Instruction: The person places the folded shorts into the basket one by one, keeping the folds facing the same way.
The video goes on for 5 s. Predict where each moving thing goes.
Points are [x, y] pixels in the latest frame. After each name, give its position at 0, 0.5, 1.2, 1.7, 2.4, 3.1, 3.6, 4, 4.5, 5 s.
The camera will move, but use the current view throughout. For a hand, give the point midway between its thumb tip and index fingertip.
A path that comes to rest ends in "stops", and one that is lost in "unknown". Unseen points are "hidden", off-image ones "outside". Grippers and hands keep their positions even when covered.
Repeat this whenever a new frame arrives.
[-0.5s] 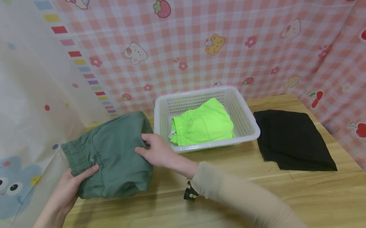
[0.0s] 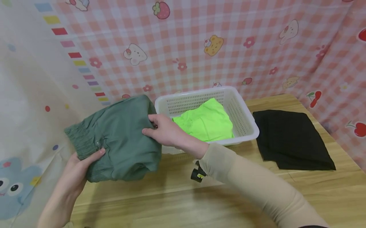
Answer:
dark green folded shorts: [119, 138] [136, 126] [157, 119] [169, 118] [181, 117] [188, 114] [201, 119] [202, 120] stops
left hand: [105, 141] [121, 131] [140, 119] [153, 115] [164, 110] [171, 109] [176, 122] [174, 115] [179, 123] [180, 125]
right hand: [145, 131] [157, 115] [175, 110] [186, 107] [197, 106] [210, 105] [218, 111] [223, 114] [220, 113] [221, 119]

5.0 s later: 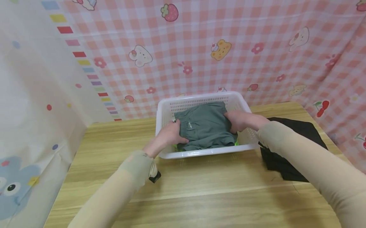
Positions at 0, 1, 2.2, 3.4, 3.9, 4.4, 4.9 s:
left hand: [183, 129] [182, 130] [191, 129] [228, 150] [243, 164] [251, 168] [250, 162]
right hand: [225, 124] [224, 123] [232, 125] [272, 131] [284, 135] [295, 137] [305, 140]

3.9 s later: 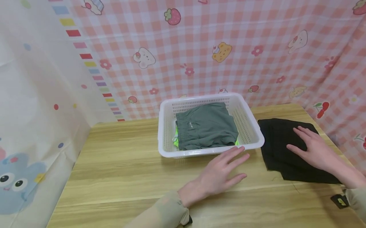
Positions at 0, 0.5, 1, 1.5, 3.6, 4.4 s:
black folded shorts: [294, 152] [294, 152] [294, 152] [295, 151] [283, 169] [282, 173]
left hand: [243, 163] [251, 167] [250, 161] [247, 157] [252, 157] unknown
right hand: [284, 136] [295, 137] [305, 140] [306, 144] [290, 154] [288, 161]

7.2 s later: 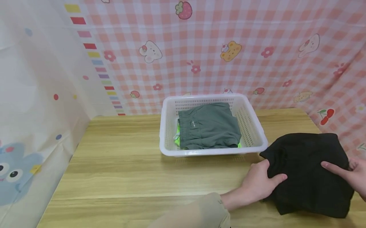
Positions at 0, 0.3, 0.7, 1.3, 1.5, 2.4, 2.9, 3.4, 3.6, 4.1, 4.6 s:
black folded shorts: [308, 174] [304, 172] [297, 167] [285, 159] [279, 157] [253, 148] [246, 143] [235, 139] [231, 136] [223, 131] [216, 124]
left hand: [274, 171] [269, 169] [262, 163] [251, 147] [246, 143] [222, 135] [215, 131] [205, 128] [204, 127] [197, 122] [192, 117]
right hand: [315, 160] [311, 158] [304, 152] [296, 148] [291, 148] [269, 143] [263, 138] [253, 134] [250, 131] [241, 126] [235, 117]

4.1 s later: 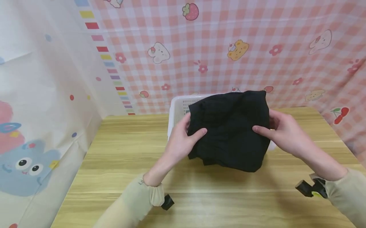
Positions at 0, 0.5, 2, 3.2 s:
black folded shorts: [229, 130] [223, 123] [217, 104] [217, 124]
left hand: [204, 121] [199, 115] [192, 93] [193, 112]
right hand: [248, 124] [242, 116] [231, 95] [233, 116]

